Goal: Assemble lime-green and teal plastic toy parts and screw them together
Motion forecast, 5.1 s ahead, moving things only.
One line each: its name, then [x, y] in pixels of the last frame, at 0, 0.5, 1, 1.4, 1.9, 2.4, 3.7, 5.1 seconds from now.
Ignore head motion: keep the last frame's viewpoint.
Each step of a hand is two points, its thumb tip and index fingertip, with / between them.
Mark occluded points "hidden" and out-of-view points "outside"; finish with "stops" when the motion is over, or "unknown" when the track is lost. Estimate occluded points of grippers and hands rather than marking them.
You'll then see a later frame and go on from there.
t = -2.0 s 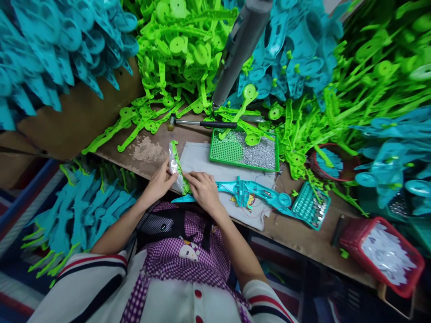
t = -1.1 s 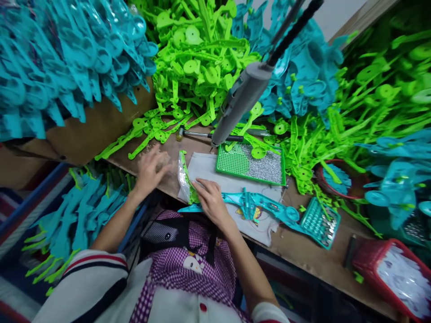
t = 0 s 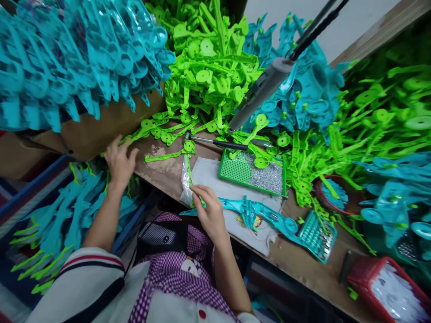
lime-green plastic arm with disc: [135, 136] [133, 139] [187, 190] [210, 198] [192, 186] stops
left hand: [140, 150]/[137, 144] [118, 150]/[120, 149] [157, 176]/[156, 177] [175, 167]/[179, 162] [177, 162]/[185, 157] [179, 165]/[189, 160] [192, 183]/[193, 170] [192, 180]/[193, 169]
right hand: [192, 193]/[184, 184] [182, 196]/[174, 190] [208, 203]/[195, 186] [226, 225]/[217, 208] [199, 210]/[195, 197] [198, 205]/[193, 193] [195, 210]/[188, 200] [202, 161]/[194, 153]

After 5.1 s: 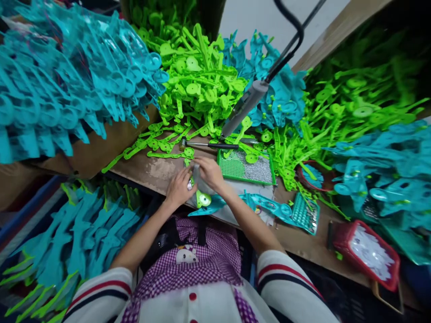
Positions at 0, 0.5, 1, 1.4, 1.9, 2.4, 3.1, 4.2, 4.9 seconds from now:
grey electric screwdriver: [245, 108] [248, 113] [258, 126] [265, 135] [263, 134] [281, 130] [194, 128] [258, 134] [238, 146]
right hand: [201, 164]/[193, 157] [234, 117]/[234, 108] unknown

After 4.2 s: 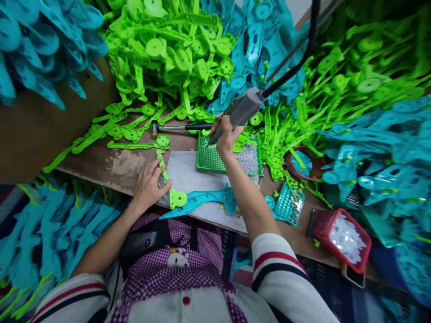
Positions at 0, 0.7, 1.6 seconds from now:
grey electric screwdriver: [237, 115] [200, 136] [165, 157]
right hand: [222, 111]/[212, 120] [180, 145]/[169, 143] [139, 176]/[153, 173]

